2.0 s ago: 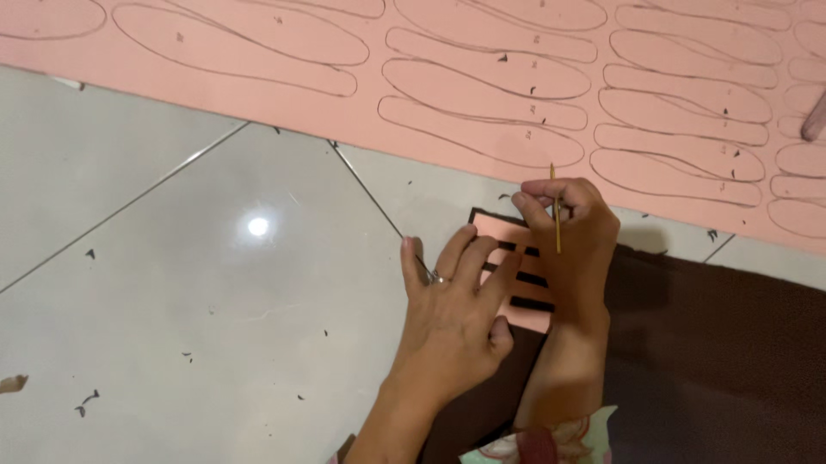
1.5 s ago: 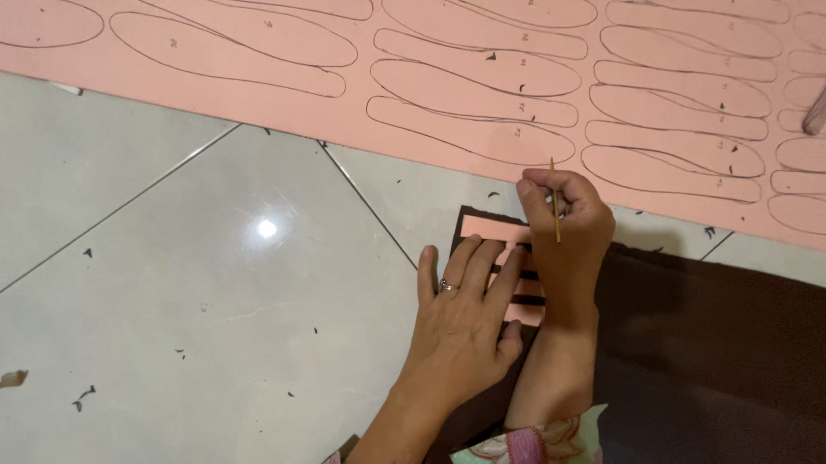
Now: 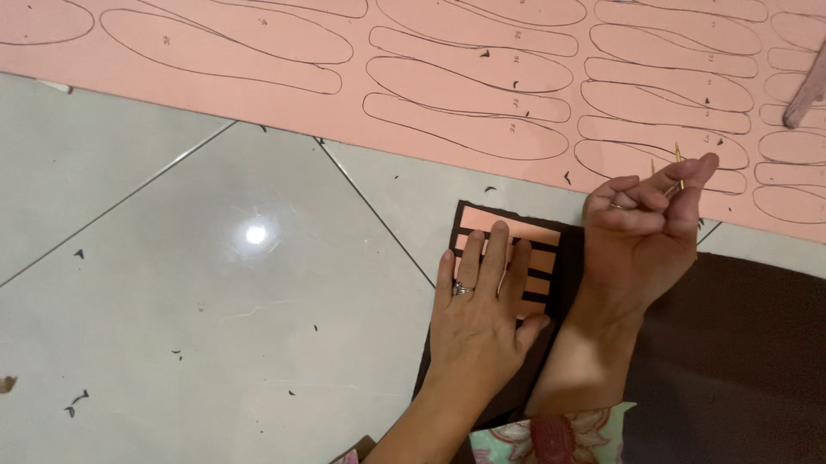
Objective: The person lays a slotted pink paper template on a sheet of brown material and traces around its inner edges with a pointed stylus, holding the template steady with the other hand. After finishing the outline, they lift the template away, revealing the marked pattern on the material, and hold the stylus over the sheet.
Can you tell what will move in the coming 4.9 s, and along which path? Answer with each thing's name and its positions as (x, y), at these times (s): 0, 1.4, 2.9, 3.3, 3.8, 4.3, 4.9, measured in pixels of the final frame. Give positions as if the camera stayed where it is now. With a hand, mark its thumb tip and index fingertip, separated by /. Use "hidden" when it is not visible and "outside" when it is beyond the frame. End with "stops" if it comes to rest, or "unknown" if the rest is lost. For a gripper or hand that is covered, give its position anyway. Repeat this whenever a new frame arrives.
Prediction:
thin gold stylus: (680, 168) (559, 190) (518, 209) (520, 206) (525, 199) (530, 196) (548, 189)
left hand: (542, 323)/(517, 243) (528, 309)/(527, 253) (546, 307)/(526, 252) (546, 310)/(524, 257) (544, 310)/(531, 269) (542, 312)/(531, 273) (533, 308)/(522, 250)
right hand: (697, 187)/(710, 161) (538, 197)/(539, 186) (493, 218)/(492, 210) (495, 204)/(494, 202) (500, 199)/(500, 196) (506, 200)/(501, 181) (521, 197)/(515, 168)

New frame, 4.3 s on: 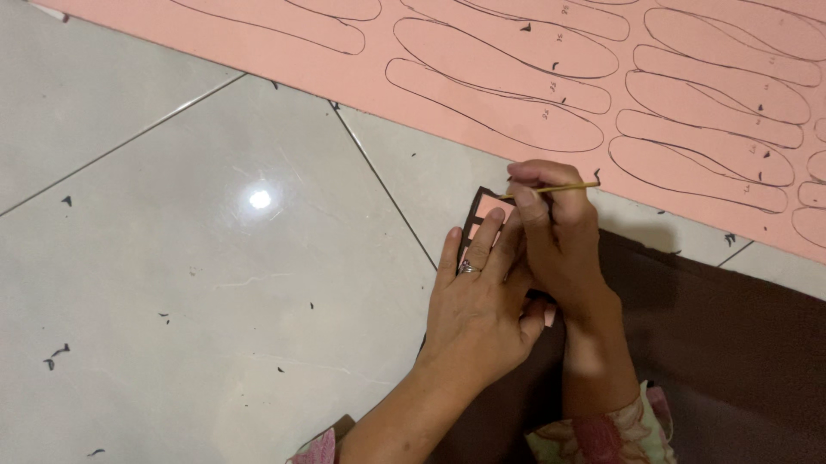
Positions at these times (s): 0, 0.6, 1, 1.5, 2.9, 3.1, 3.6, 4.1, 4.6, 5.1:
thin gold stylus: (549, 189) (569, 184) (586, 184) (579, 186) (540, 187) (543, 185) (543, 201) (529, 213) (547, 213) (554, 212)
left hand: (546, 311)/(539, 270) (537, 306)/(533, 245) (536, 303)/(539, 232) (524, 300)/(532, 228) (485, 261)/(512, 238) (475, 253)/(501, 226) (475, 257)/(478, 205) (475, 258)/(483, 206) (476, 255)/(494, 225) (473, 261)/(509, 230)
right hand: (522, 191)/(520, 170) (539, 189)/(536, 157) (557, 191)/(551, 168) (559, 193)/(547, 173) (515, 192)/(517, 170) (513, 190)/(520, 171) (513, 206)/(526, 199) (503, 216)/(499, 218) (523, 216)/(517, 221) (534, 215)/(528, 220)

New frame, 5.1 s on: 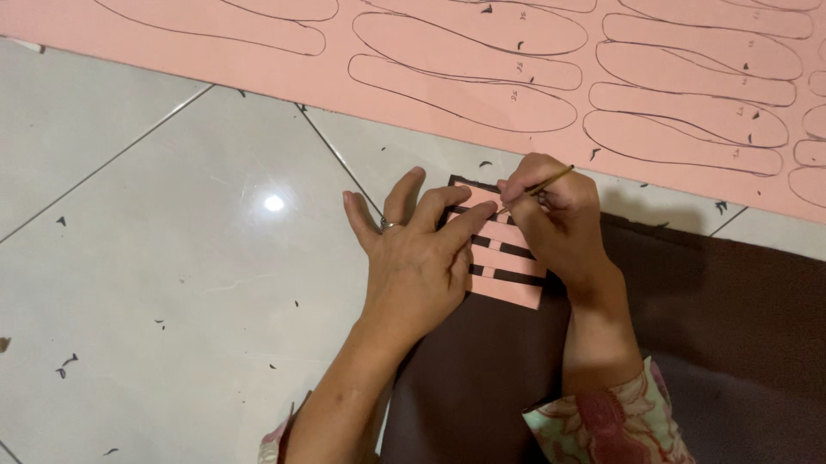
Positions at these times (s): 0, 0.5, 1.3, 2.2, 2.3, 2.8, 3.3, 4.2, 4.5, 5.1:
thin gold stylus: (536, 189) (536, 191) (509, 192) (512, 192) (513, 191) (510, 191) (538, 188) (553, 190) (557, 190) (562, 197)
left hand: (458, 245)/(491, 212) (459, 242)/(470, 163) (461, 239)/(450, 152) (450, 228)/(469, 154) (451, 228)/(470, 154) (447, 229)/(460, 151) (448, 234)/(470, 213) (467, 257)/(495, 235) (466, 257)/(493, 234) (491, 253)/(490, 239)
right hand: (516, 194)/(509, 200) (514, 202)/(507, 202) (477, 205)/(474, 193) (478, 200)/(477, 193) (480, 202)/(477, 192) (478, 200)/(477, 189) (515, 197)/(509, 193) (531, 203)/(526, 198) (531, 201)/(528, 197) (536, 207)/(534, 214)

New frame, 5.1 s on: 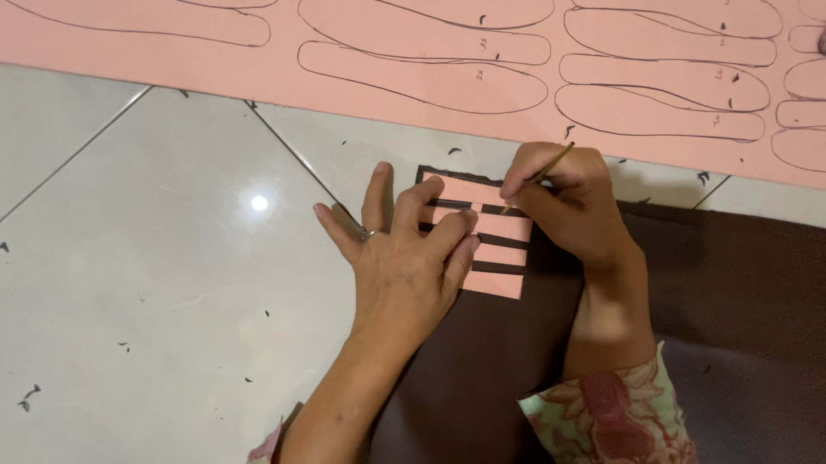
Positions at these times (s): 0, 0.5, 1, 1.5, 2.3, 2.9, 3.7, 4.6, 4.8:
thin gold stylus: (539, 177) (554, 176) (570, 169) (535, 181) (571, 174) (524, 197) (549, 202) (528, 206) (525, 208)
left hand: (470, 241)/(468, 226) (468, 241)/(468, 227) (467, 241)/(470, 225) (466, 241)/(468, 228) (466, 237)/(468, 224) (462, 250)/(465, 230) (464, 254)/(465, 228) stops
right hand: (514, 189)/(511, 197) (536, 189)/(531, 197) (538, 182)/(541, 193) (509, 195)/(508, 201) (545, 183)/(544, 198) (501, 220)/(498, 225) (532, 225)/(534, 238) (505, 226)/(508, 228) (502, 228)/(504, 235)

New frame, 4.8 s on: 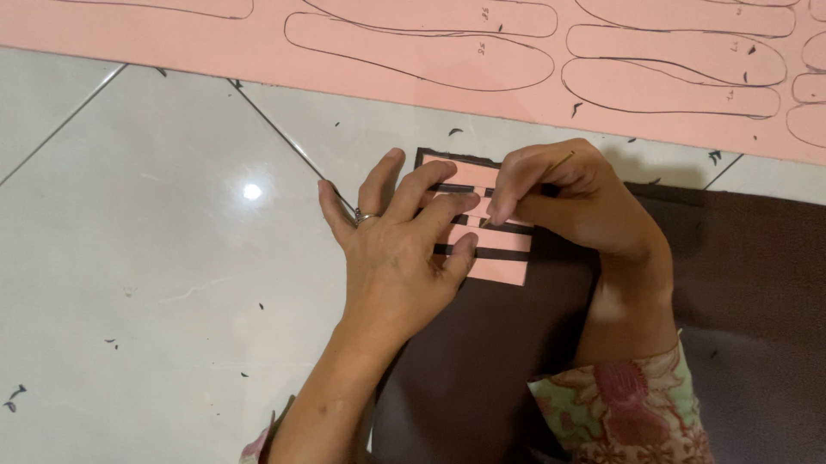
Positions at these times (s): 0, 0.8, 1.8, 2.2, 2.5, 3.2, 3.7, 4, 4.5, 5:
thin gold stylus: (529, 188) (544, 170) (492, 185) (492, 185) (490, 184) (489, 184) (514, 180) (489, 182) stops
left hand: (468, 241)/(467, 212) (457, 246)/(469, 183) (461, 245)/(417, 118) (462, 246)/(428, 121) (428, 222)/(421, 119) (416, 215)/(440, 129) (414, 214)/(442, 130) (418, 214)/(443, 129) (419, 219)/(442, 132) (415, 231)/(431, 126)
right hand: (504, 210)/(507, 217) (507, 193)/(509, 191) (459, 204)/(463, 204) (462, 203)/(468, 203) (461, 205)/(468, 206) (459, 205)/(467, 207) (486, 203)/(499, 203) (462, 208)/(471, 204) (453, 205)/(463, 202) (449, 208)/(458, 206)

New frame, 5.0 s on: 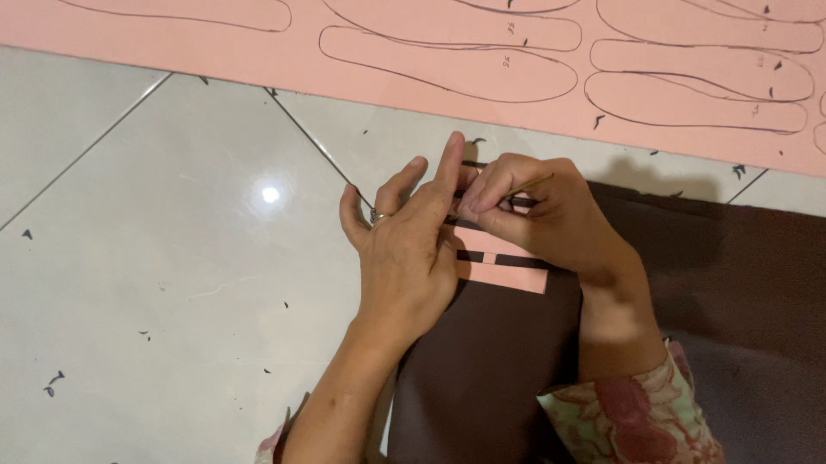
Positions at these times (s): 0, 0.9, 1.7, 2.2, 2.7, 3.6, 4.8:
thin gold stylus: (508, 195) (531, 196) (669, 105) (670, 104) (673, 107) (683, 109) (555, 211)
left hand: (437, 240)/(457, 138) (439, 254)/(479, 152) (465, 239)/(482, 212) (462, 245)/(481, 206) (462, 245)/(481, 192) (462, 246)/(487, 190) (466, 241)/(489, 193)
right hand: (471, 218)/(481, 216) (510, 221)/(517, 225) (687, 94)/(702, 89) (685, 95)/(701, 90) (687, 95)/(704, 87) (677, 97)/(692, 84) (529, 203)/(538, 193)

